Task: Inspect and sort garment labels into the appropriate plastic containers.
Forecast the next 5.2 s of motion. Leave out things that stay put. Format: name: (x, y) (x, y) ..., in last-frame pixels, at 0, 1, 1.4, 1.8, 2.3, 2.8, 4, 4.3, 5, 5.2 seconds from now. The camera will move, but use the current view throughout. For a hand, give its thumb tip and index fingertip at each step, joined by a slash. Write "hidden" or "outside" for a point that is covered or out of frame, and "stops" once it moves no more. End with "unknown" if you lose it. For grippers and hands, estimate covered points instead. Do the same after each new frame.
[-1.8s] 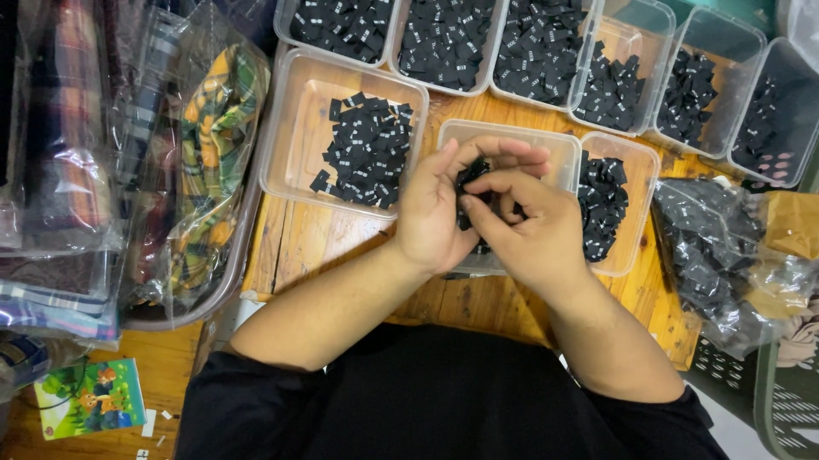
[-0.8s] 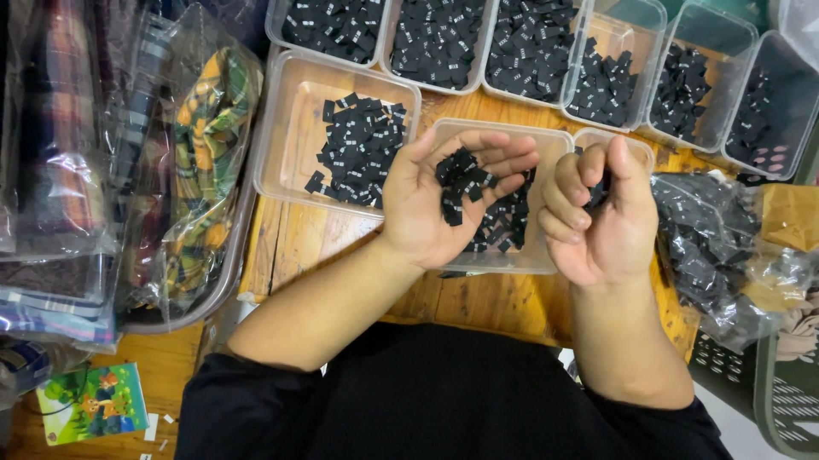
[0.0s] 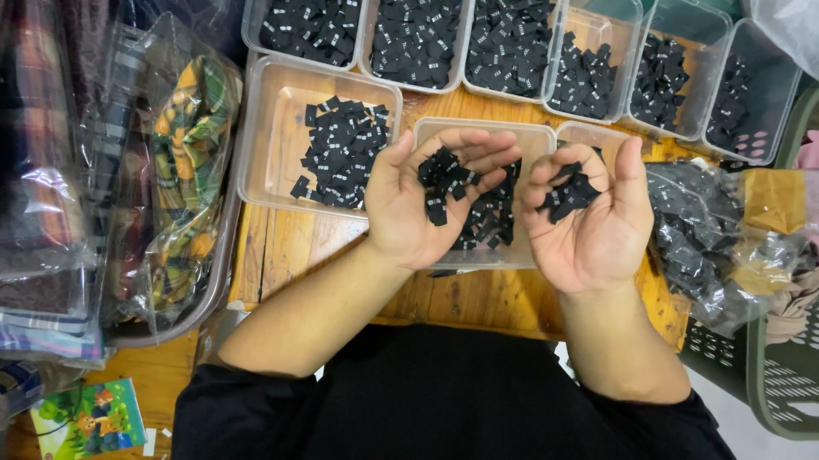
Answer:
handful of black garment labels: (443, 179) (480, 204) (434, 149) (393, 99) (346, 42) (330, 41) (445, 149) (461, 153) stops
small bunch of black garment labels: (568, 192) (550, 199) (551, 207) (557, 201) (564, 194) (572, 181) hidden hidden hidden hidden
left hand: (409, 131)/(486, 140) (534, 199)/(509, 229) (554, 204)/(568, 201) (552, 212)/(545, 213) (388, 39)/(389, 34) (367, 21)/(370, 25) (419, 94)/(473, 107) (416, 85)/(514, 86) (404, 100)/(508, 99) (406, 104)/(505, 103)
right hand: (631, 145)/(563, 161) (612, 147)/(515, 160) (606, 149)/(518, 165) (588, 149)/(495, 167) (588, 148)/(537, 174) (661, 146)/(559, 119) (601, 181)/(605, 140) (505, 194)/(517, 165) (451, 206)/(465, 186) (450, 202)/(466, 187)

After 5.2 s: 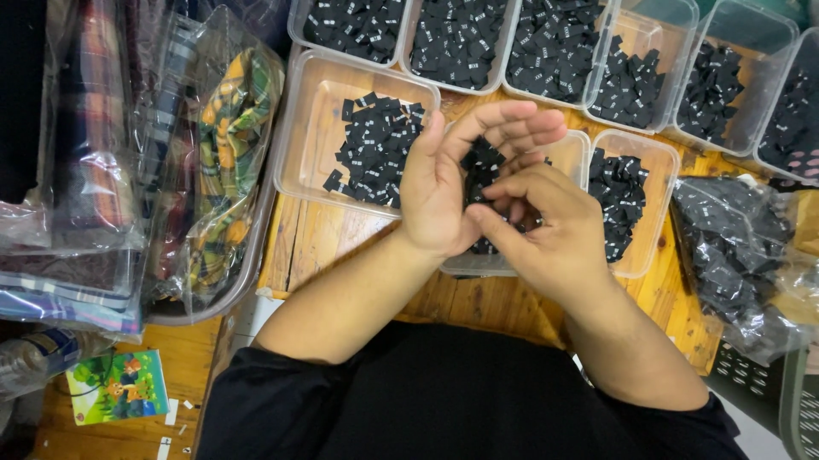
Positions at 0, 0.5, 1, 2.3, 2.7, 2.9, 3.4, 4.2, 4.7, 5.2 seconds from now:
small bunch of black garment labels: hidden (545, 204) (541, 195) (520, 181) (559, 178) (570, 172) hidden hidden (657, 200) hidden
left hand: (433, 111)/(535, 116) (414, 109)/(516, 107) (426, 105)/(526, 105) (424, 117)/(513, 113) (425, 114)/(514, 112) (425, 117)/(515, 117) (426, 121)/(514, 119) (426, 117)/(514, 117) (422, 112)/(510, 111) (428, 120)/(520, 112)
right hand: (470, 212)/(487, 197) (543, 212)/(566, 205) (542, 204)/(538, 179) (516, 191)/(504, 187) (554, 185)/(519, 187) (550, 175)/(540, 193) (526, 173)/(513, 179) (569, 174)/(553, 188) (693, 178)/(647, 187) (635, 190)/(635, 172)

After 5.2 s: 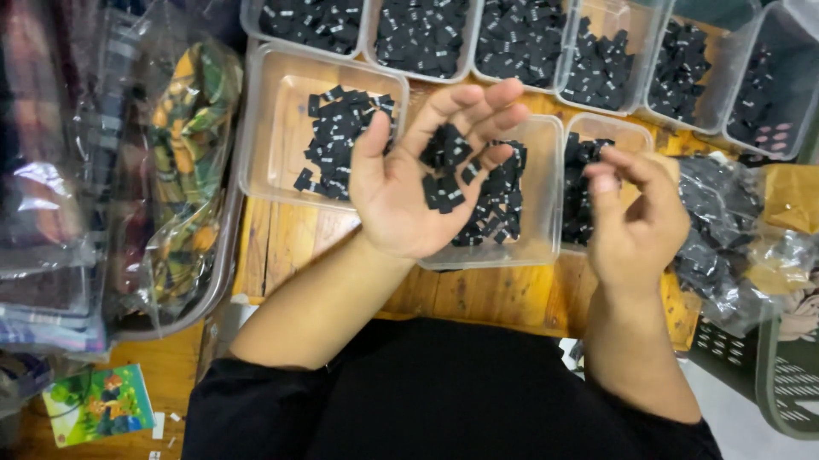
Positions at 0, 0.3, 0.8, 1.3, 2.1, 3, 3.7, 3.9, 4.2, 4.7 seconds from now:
handful of black garment labels: (447, 165) (443, 162) (443, 169) (444, 169) (450, 160) (382, 112) (267, 87) (325, 97) (255, 85) (486, 152)
left hand: (383, 114)/(477, 101) (380, 119)/(477, 100) (383, 121)/(477, 106) (384, 119)/(479, 106) (388, 121)/(486, 104) (300, 81)/(386, 49) (180, 73)/(246, 26) (229, 68)/(317, 12) (135, 61)/outside (437, 114)/(526, 76)
right hand: (602, 175)/(601, 156) (445, 216)/(462, 171) (474, 179)/(475, 163) (472, 186)/(475, 182) (444, 202)/(458, 171) (484, 176)/(483, 181) (392, 194)/(380, 171) (409, 364)/(436, 329) (355, 181)/(385, 179) (525, 178)/(554, 132)

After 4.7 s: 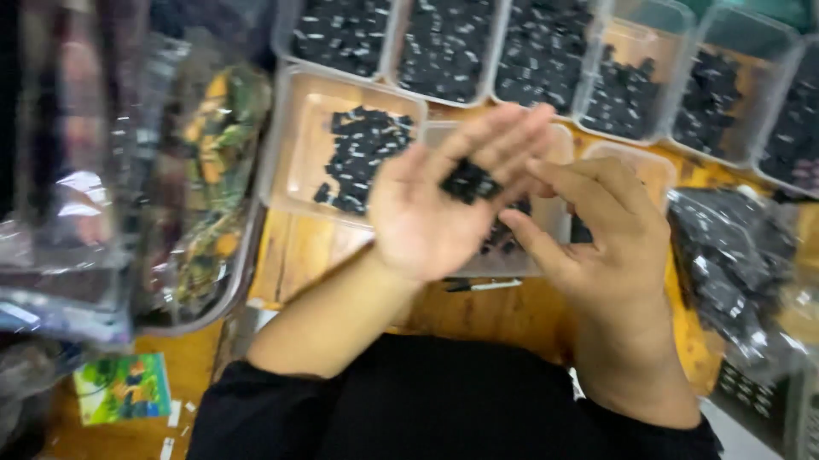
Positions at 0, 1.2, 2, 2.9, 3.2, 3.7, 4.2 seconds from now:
handful of black garment labels: (470, 181) (471, 212) (456, 213) (451, 208) stops
small bunch of black garment labels: hidden (545, 201) hidden hidden (564, 209) hidden hidden
left hand: (423, 143)/(515, 114) (473, 223)/(513, 155) (440, 185)/(502, 157) (433, 180)/(491, 160) (427, 180)/(494, 160) (431, 181)/(498, 148) (451, 184)/(497, 166)
right hand: (503, 210)/(532, 169) (549, 203)/(532, 180) (507, 226)/(510, 215) (504, 211)/(489, 203) (565, 179)/(549, 201) (473, 225)/(472, 196) (493, 207)/(489, 201)

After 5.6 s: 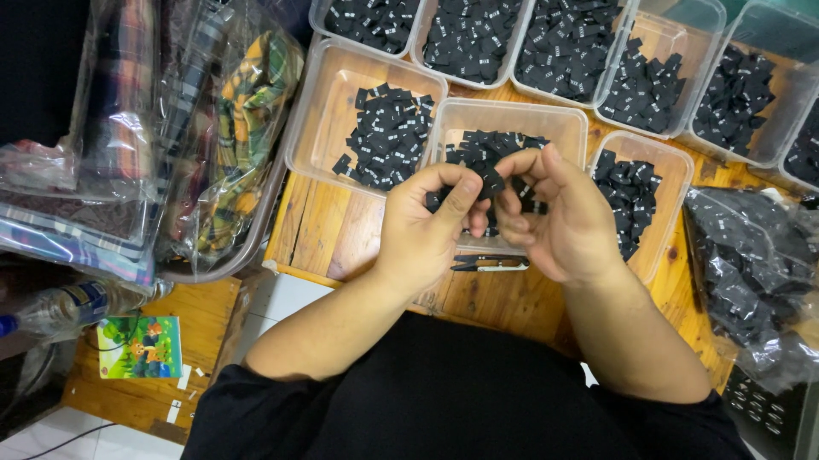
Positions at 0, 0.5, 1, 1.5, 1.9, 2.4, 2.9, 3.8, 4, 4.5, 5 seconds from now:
handful of black garment labels: (438, 199) (449, 196) (451, 195) (454, 193) (469, 208) (465, 205) (456, 201) stops
small bunch of black garment labels: (525, 194) (521, 196) (531, 199) (571, 204) (550, 198) (526, 192) (574, 186) hidden hidden (560, 194) (557, 193)
left hand: (475, 178)/(482, 183) (493, 185)/(487, 190) (446, 155)/(496, 176) (432, 155)/(505, 150) (454, 172)/(516, 158) (446, 168)/(513, 159) (436, 164)/(506, 155) (440, 160)/(500, 144) (436, 157)/(499, 149) (432, 159)/(498, 150) (427, 156)/(497, 147)
right hand: (549, 146)/(493, 168) (526, 150)/(485, 169) (526, 167)/(514, 181) (560, 166)/(542, 180) (493, 212)/(494, 195) (542, 185)/(542, 191) (585, 170)/(570, 164) (483, 202)/(474, 188) (499, 192)/(497, 180) (631, 123)/(566, 175) (478, 201)/(479, 164)

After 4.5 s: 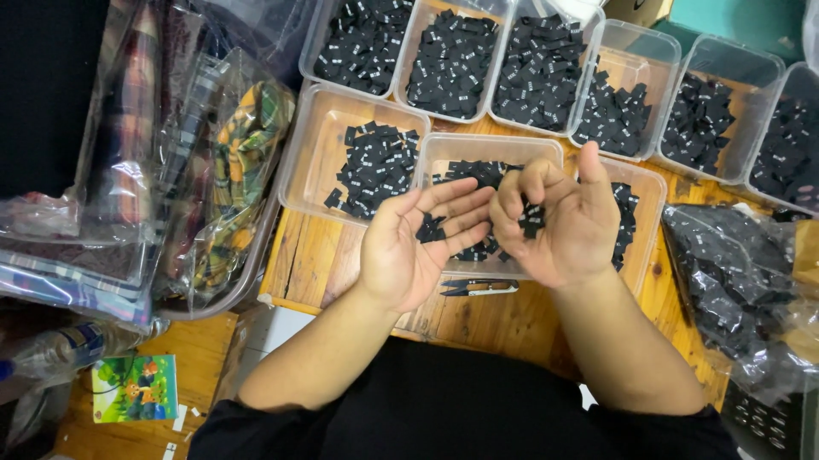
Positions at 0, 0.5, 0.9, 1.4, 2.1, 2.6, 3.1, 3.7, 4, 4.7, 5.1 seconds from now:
small bunch of black garment labels: (532, 217) (530, 217) (529, 217) (527, 216) (544, 202) (620, 190) hidden hidden hidden hidden hidden
left hand: (411, 190)/(473, 179) (407, 188)/(472, 177) (419, 191)/(479, 176) (409, 186)/(472, 176) (407, 186)/(473, 175) (394, 186)/(459, 174) (392, 185)/(474, 160) (384, 188)/(468, 157) (402, 186)/(476, 169) (409, 199)/(485, 169) (417, 197)/(478, 180)
right hand: (590, 150)/(536, 199) (456, 227)/(455, 193) (453, 223)/(446, 212) (516, 200)/(510, 194) (610, 148)/(532, 150) (717, 149)/(627, 140) (638, 219)/(642, 147) (456, 234)/(446, 221) (460, 226)/(447, 215) (459, 229)/(460, 218) (471, 217)/(466, 206)

